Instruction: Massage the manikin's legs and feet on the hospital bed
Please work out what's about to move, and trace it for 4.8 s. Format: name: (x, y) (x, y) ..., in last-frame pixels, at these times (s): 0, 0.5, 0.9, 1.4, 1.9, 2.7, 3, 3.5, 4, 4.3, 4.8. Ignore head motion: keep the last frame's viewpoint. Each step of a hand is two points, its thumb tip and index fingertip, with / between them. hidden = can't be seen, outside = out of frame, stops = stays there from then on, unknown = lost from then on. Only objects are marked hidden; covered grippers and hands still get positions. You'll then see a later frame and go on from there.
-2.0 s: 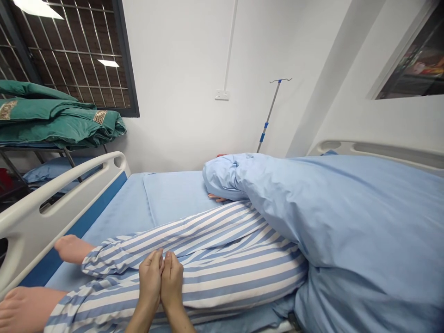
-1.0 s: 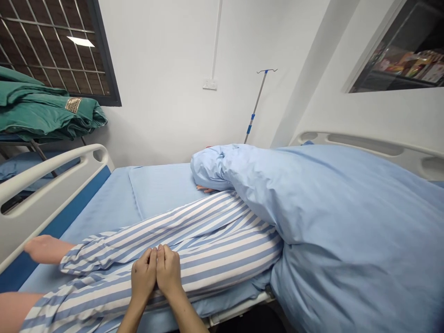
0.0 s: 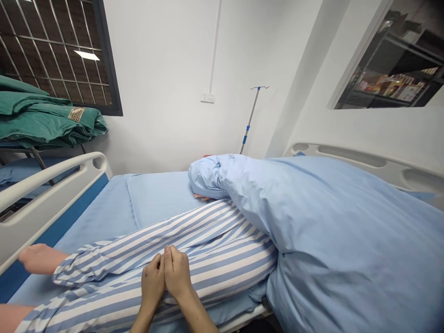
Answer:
left hand: (166, 254)/(163, 269) (168, 253)/(166, 267) (178, 252)/(178, 264) (182, 257)/(183, 265) (189, 243)/(187, 258) (194, 253)/(193, 267) (203, 243)/(201, 257) (209, 244)/(210, 255) (209, 246)/(212, 256) (214, 243)/(214, 255) (225, 240)/(226, 251)
right hand: (168, 248)/(164, 262) (172, 254)/(167, 265) (182, 248)/(176, 260) (188, 248)/(186, 261) (195, 248)/(191, 260) (204, 244)/(203, 256) (209, 244)/(206, 254) (214, 242)/(212, 253) (217, 240)/(215, 251) (221, 239)/(217, 250) (232, 237)/(227, 247)

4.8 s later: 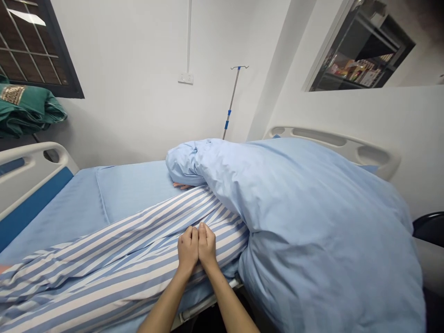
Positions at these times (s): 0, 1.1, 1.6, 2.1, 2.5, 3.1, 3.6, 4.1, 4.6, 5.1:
left hand: (196, 229)/(198, 240) (209, 220)/(209, 229) (211, 220)/(212, 230) (212, 222)/(214, 230) (153, 232)/(149, 246) (35, 295)/(28, 314) (32, 301)/(47, 297) (12, 304)/(30, 294) (10, 285)/(5, 305) (18, 297)/(36, 298)
right hand: (202, 226)/(198, 236) (216, 219)/(212, 230) (216, 217)/(214, 229) (222, 212)/(221, 223) (220, 215)/(220, 224) (218, 215)/(222, 225) (154, 220)/(162, 230) outside (12, 299)/(4, 315) (25, 289)/(15, 310)

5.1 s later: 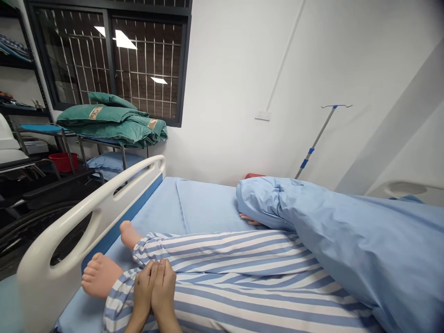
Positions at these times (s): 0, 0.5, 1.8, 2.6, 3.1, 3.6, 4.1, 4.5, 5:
left hand: (158, 263)/(160, 269) (161, 265)/(159, 276) (173, 264)/(171, 276) (171, 262)/(170, 275) (172, 265)/(169, 278) (169, 263)/(172, 272) unknown
right hand: (164, 259)/(156, 272) (165, 260)/(158, 269) (183, 256)/(180, 270) (182, 249)/(179, 263) (229, 261)/(229, 276) (184, 254)/(183, 270) (173, 259)/(166, 272) (178, 259)/(172, 269) (179, 256)/(175, 272)

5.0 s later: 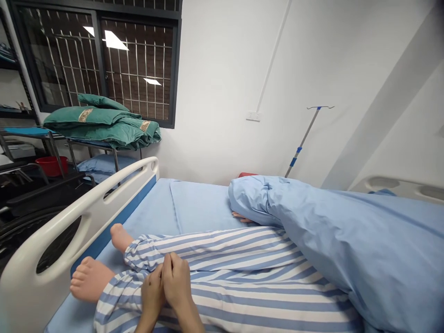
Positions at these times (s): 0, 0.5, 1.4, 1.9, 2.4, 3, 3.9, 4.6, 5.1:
left hand: (163, 274)/(167, 269) (169, 265)/(169, 272) (174, 267)/(175, 278) (180, 264)/(180, 276) (186, 263)/(186, 276) (190, 267)/(188, 281) (202, 263)/(198, 278) (204, 265)/(201, 281) (214, 262)/(212, 277)
right hand: (170, 257)/(166, 272) (171, 264)/(164, 277) (178, 258)/(172, 274) (184, 263)/(176, 275) (188, 262)/(183, 275) (197, 263)/(192, 278) (206, 263)/(201, 276) (211, 264)/(206, 278) (219, 262)/(212, 276)

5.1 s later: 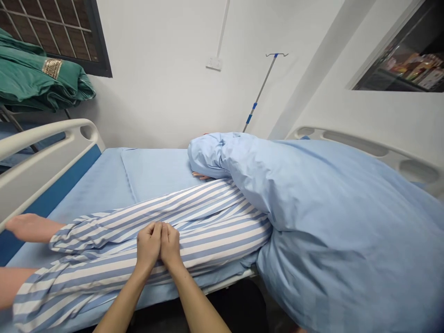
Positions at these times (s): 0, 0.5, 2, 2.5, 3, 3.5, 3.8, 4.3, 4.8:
left hand: (160, 224)/(158, 237) (161, 227)/(161, 241) (178, 226)/(176, 238) (181, 228)/(177, 240) (191, 216)/(186, 230) (194, 222)/(195, 232) (196, 224)/(196, 235) (201, 220)/(199, 232) (209, 219)/(209, 231)
right hand: (166, 223)/(160, 236) (166, 222)/(163, 235) (183, 219)/(180, 231) (189, 221)/(187, 232) (198, 218)/(195, 230) (198, 218)/(197, 229) (202, 216)/(200, 229) (207, 219)/(203, 230) (213, 217)/(212, 228)

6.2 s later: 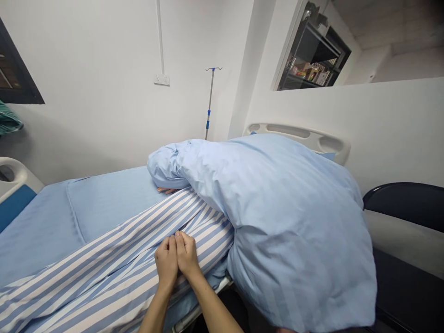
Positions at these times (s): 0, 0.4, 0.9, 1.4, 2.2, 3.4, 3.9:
left hand: (173, 235)/(174, 249) (174, 240)/(175, 253) (179, 240)/(177, 254) (185, 225)/(184, 239) (188, 230)/(188, 243) (198, 222)/(201, 233) (203, 213)/(203, 225)
right hand: (178, 233)/(177, 247) (176, 231)/(180, 245) (184, 232)/(184, 245) (190, 228)/(188, 240) (193, 225)/(192, 236) (201, 216)/(201, 228) (208, 215)/(205, 226)

